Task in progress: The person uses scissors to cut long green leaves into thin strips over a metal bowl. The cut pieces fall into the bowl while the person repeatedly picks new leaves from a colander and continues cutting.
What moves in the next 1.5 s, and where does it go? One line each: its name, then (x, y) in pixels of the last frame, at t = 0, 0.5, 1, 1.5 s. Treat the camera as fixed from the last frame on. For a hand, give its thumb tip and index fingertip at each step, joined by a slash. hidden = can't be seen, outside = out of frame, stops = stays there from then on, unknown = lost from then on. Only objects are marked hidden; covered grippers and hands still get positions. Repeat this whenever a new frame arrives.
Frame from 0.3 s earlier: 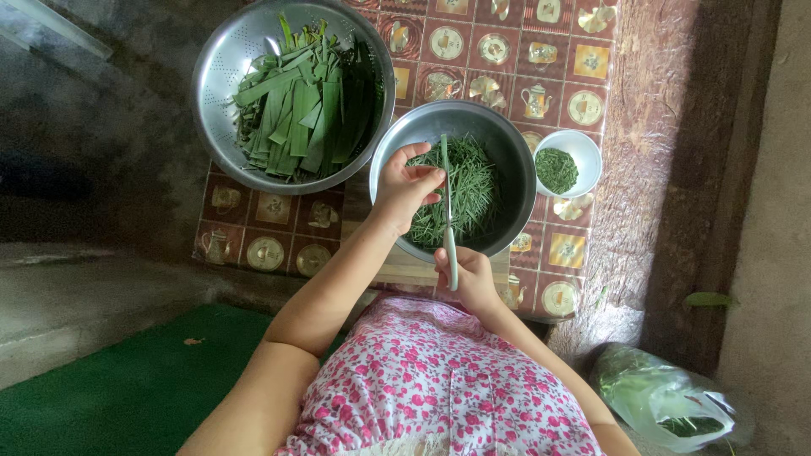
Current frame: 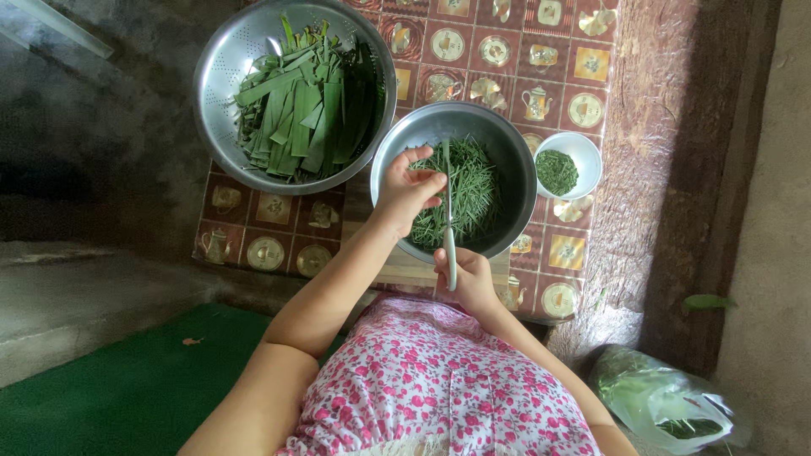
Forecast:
scissors with pale handles: (449, 225) (455, 221) (486, 217) (457, 188)
left hand: (442, 177)/(431, 153) (450, 195)/(442, 170) (423, 188)/(426, 172) (401, 209)/(403, 196)
right hand: (439, 249)/(438, 273) (444, 244)/(439, 265) (462, 258)/(466, 240) (475, 207)/(487, 208)

